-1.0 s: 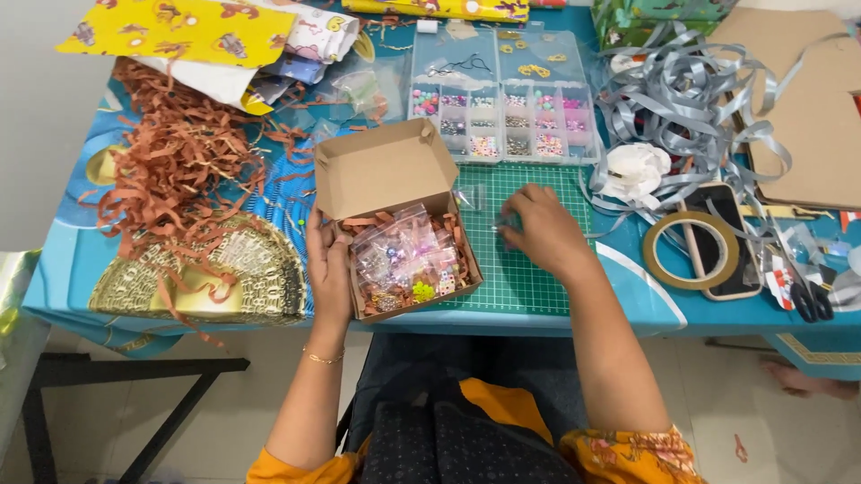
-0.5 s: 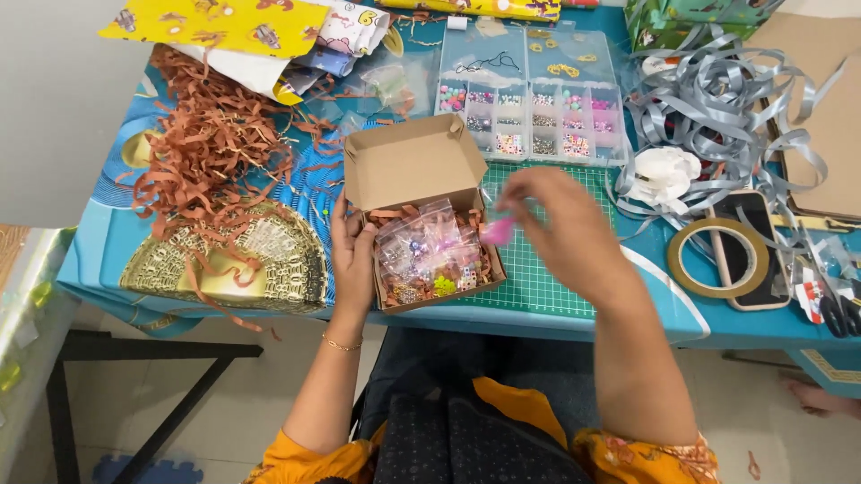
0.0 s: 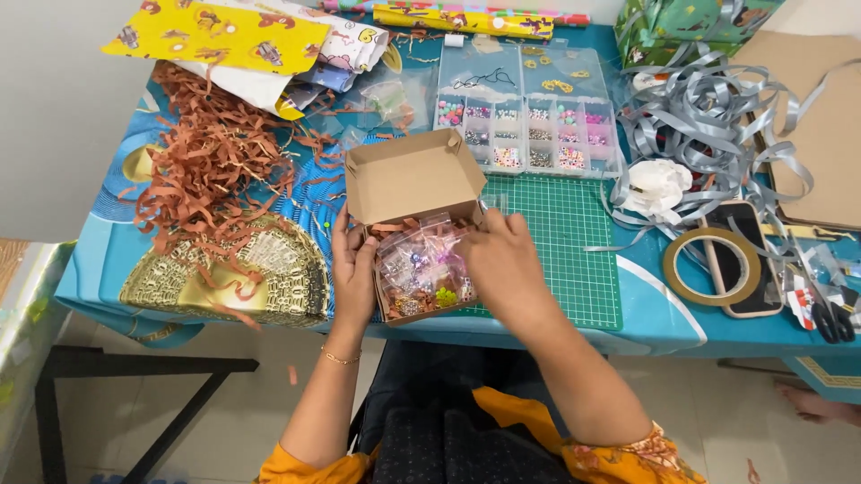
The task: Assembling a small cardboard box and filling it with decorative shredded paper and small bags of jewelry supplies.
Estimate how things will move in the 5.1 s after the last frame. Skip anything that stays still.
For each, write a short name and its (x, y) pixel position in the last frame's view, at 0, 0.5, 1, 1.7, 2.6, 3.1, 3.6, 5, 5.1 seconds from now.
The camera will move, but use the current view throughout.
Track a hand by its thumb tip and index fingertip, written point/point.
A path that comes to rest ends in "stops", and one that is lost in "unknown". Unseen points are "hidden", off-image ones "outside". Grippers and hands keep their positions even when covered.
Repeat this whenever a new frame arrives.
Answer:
small brown cardboard box: (421, 234) (425, 235) (427, 226) (354, 219) (487, 206) (546, 212) (545, 206) (554, 243) (554, 244)
small clear bag of findings: (495, 203) (493, 209) (457, 246) hidden hidden hidden hidden hidden hidden
small clear bag with gold charms: hidden hidden hidden (453, 195) (599, 191) (601, 228) (535, 255) hidden hidden
left hand: (367, 244)/(344, 206) (360, 245)/(340, 209) (365, 239)/(341, 201) (298, 252)/(264, 222) (417, 207)/(408, 180) (472, 218)/(463, 184) (491, 176)/(461, 154) (489, 229)/(505, 189) (486, 244)/(495, 195)
right hand: (481, 257)/(470, 256) (501, 209)/(510, 199) (475, 234)/(466, 220) (498, 202)/(488, 185) (597, 208)/(596, 204) (617, 220)/(625, 215) (556, 230)/(552, 207) (618, 241)/(617, 201) (619, 259)/(620, 212)

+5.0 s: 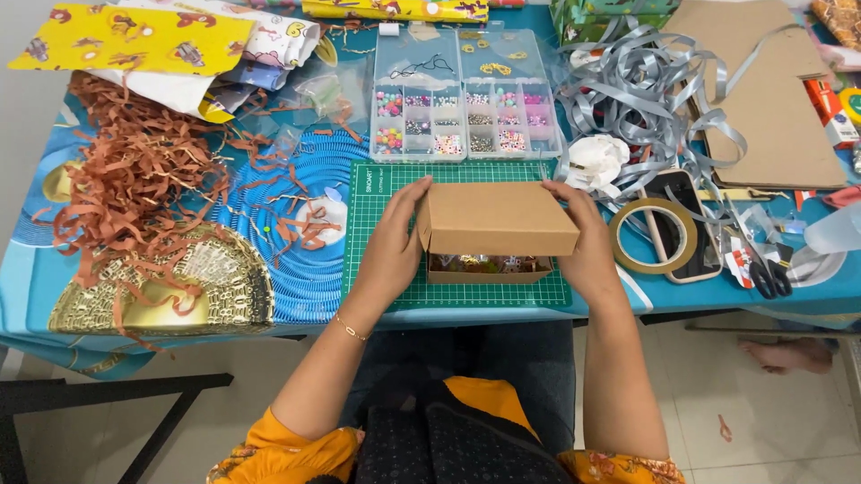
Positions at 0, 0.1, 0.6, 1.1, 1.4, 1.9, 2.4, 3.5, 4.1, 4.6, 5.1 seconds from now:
small brown cardboard box: (494, 229) (494, 230) (488, 230) (489, 232) (487, 232) (486, 232) (488, 228) (581, 218) (544, 211) (469, 206) (540, 209)
left hand: (422, 221)/(435, 179) (421, 236)/(425, 185) (438, 277)/(423, 235) (449, 279)/(432, 238) (442, 286)/(401, 249) (444, 290)/(413, 252) (466, 303)/(446, 246) (568, 310)/(530, 233) (537, 301)/(488, 224) (466, 285)/(399, 223) (524, 296)/(483, 225)
right hand: (553, 221)/(547, 182) (555, 239)/(552, 192) (547, 282)/(573, 239) (542, 282)/(556, 247) (539, 282)/(562, 245) (532, 287)/(558, 246) (524, 286)/(543, 249) (627, 257)/(621, 268) (580, 261)/(578, 270) (502, 263)/(512, 263) (564, 266)/(575, 258)

